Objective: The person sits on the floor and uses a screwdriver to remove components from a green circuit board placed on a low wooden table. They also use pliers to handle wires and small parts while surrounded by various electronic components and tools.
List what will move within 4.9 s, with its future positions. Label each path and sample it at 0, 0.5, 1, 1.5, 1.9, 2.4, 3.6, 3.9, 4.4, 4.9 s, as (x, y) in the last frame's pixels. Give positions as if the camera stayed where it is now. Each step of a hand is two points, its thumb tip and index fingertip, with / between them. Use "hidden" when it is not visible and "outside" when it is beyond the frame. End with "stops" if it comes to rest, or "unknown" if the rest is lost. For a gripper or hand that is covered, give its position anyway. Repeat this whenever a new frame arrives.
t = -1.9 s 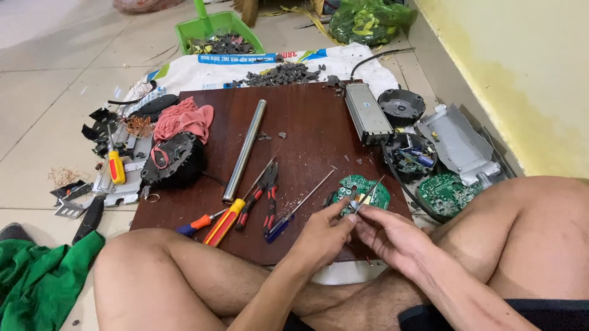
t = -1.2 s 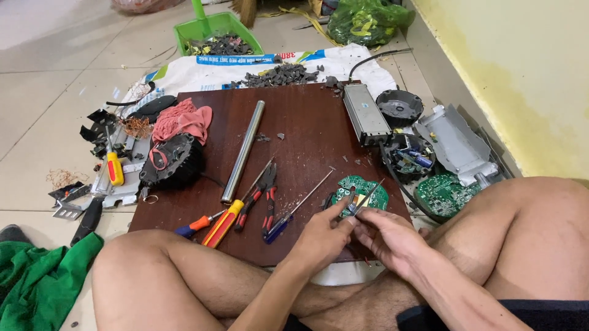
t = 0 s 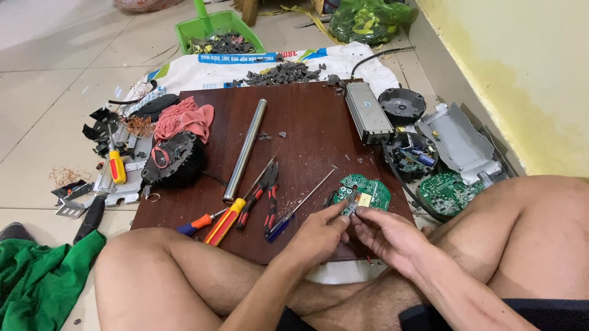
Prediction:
green circuit board with transformer and cable: (363, 193) (363, 193) (363, 193) (352, 198) stops
blue-handled screwdriver: (301, 203) (301, 203) (301, 203) (284, 205) (278, 210) (307, 225) (328, 226) (335, 216) (314, 227) (331, 221)
wooden-handled knife: (348, 208) (320, 198) (261, 183) (245, 196) stops
small dark component: (352, 208) (363, 218) hidden hidden hidden hidden hidden hidden hidden hidden
left hand: (345, 217)/(350, 200) (332, 206)/(323, 201) (269, 202)/(263, 192) (288, 222)/(286, 218) (296, 223)/(297, 224) (323, 251)/(326, 245) (352, 261)/(348, 258) (350, 245)/(349, 248) (335, 263)/(334, 252) (345, 246)/(346, 248)
right hand: (360, 211)/(354, 208) (365, 210)/(366, 211) (391, 173)/(391, 167) (356, 213)/(351, 195) (356, 211)/(352, 193) (355, 213)/(351, 192) (354, 211)/(349, 192) (353, 211)/(347, 192) (352, 214)/(349, 194) (358, 214)/(352, 195)

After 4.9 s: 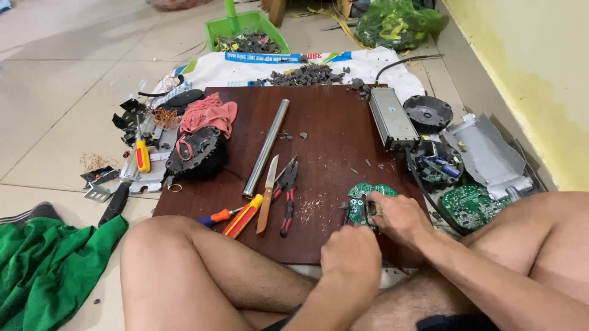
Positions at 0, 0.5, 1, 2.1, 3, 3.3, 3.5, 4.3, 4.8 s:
blue-handled screwdriver: (355, 224) (341, 233) (340, 235) (341, 236) (350, 214) (346, 233) (345, 231) (355, 249) (346, 228)
left hand: (358, 251)/(360, 253) (346, 270)/(345, 256) (334, 272)/(339, 264) (327, 263)/(343, 253) (349, 231)/(353, 219) (331, 260)/(345, 257) (328, 259)/(338, 251) (351, 253)/(349, 237) (332, 250)/(343, 235)

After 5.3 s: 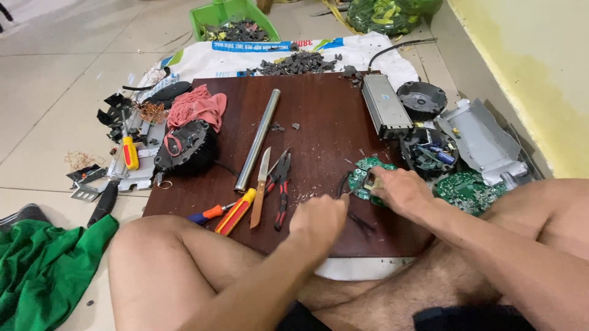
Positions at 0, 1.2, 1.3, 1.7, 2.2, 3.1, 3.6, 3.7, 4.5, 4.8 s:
green circuit board with transformer and cable: (370, 178) (360, 186) (364, 186) stops
blue-handled screwdriver: (347, 196) (337, 212) (336, 201) (344, 215) (346, 215) (350, 185) (346, 197) (347, 197) (348, 214) (347, 215)
left hand: (342, 207)/(340, 213) (331, 237)/(338, 240) (332, 229)/(338, 222) (331, 239)/(350, 227) (333, 243)/(350, 219) (343, 198)/(341, 203) (345, 215)/(344, 214) (347, 213)/(342, 213) (342, 230)/(347, 221) (339, 240)/(349, 234)
right hand: (374, 191)/(374, 179) (371, 201)/(358, 183) (374, 201)/(363, 183) (368, 203)/(366, 181) stops

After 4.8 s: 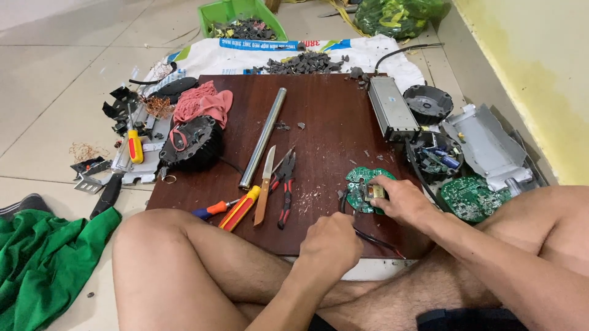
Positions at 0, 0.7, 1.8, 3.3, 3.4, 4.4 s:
blue-handled screwdriver: (352, 215) (353, 211) (361, 216) (343, 214) (343, 212) (335, 229)
left hand: (344, 240)/(354, 234) (353, 257)/(357, 236) (379, 254)/(367, 229) (328, 240)/(350, 220) (332, 240)/(345, 233) (324, 242)/(338, 223)

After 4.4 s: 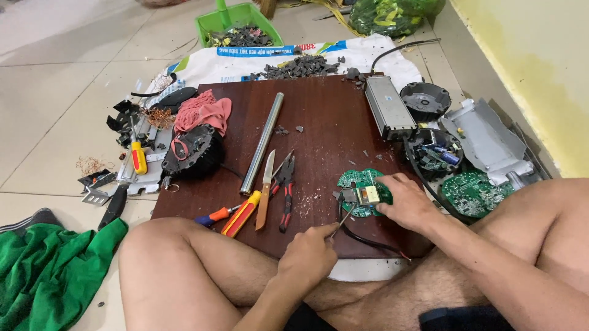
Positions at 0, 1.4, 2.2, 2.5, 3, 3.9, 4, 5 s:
green circuit board with transformer and cable: (364, 192) (371, 178) (363, 194) (356, 180) (349, 173) (366, 173) (364, 174) (374, 178)
blue-handled screwdriver: (335, 231) (322, 217) hidden hidden hidden (350, 199) (346, 194) hidden
left hand: (324, 245)/(339, 225) (313, 229)/(326, 211) (330, 192)/(338, 202) (330, 194)/(327, 197) (357, 216)/(357, 219) (347, 217)/(346, 207) (330, 202)/(327, 199) (347, 180)/(351, 188)
right hand: (378, 207)/(375, 179) (384, 170)/(384, 165) (359, 204)/(351, 188) (364, 199)/(360, 187) (357, 203)/(349, 196) (367, 181)/(370, 189) (365, 184)/(367, 184) (369, 188)/(367, 200)

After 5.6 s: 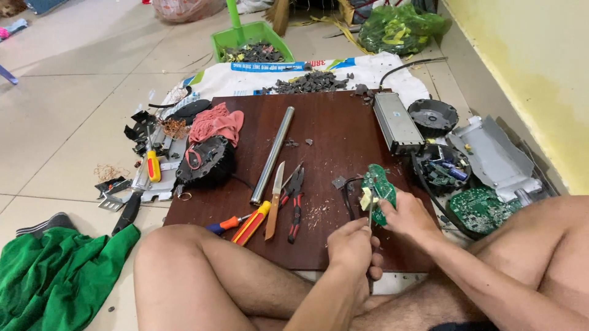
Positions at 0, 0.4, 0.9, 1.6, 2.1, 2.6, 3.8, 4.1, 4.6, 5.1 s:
green circuit board with transformer and cable: (378, 191) (373, 194) (376, 202) (372, 192) (371, 192) (375, 211) (371, 218) (371, 219) (364, 203) (371, 218)
blue-handled screwdriver: (370, 225) (347, 210) (353, 215) (362, 222) (347, 218) (337, 232) (329, 238) (337, 236) (356, 237) (373, 239)
left hand: (364, 233)/(368, 219) (340, 216)/(353, 214) (350, 194)/(349, 204) (354, 235)/(361, 217) (336, 230)/(356, 222) (329, 242)/(342, 231) (329, 245)/(329, 241) (330, 243)/(338, 245) (384, 279)/(367, 222) (387, 279)/(378, 269)
right hand: (380, 200)/(386, 212) (375, 203)/(376, 188) (372, 213)/(365, 203) (376, 200)/(378, 183) (375, 197)/(372, 189) (392, 206)/(407, 197) (372, 229)/(368, 205) (368, 231)/(366, 208) (371, 214)/(382, 223) (367, 227)/(382, 215)

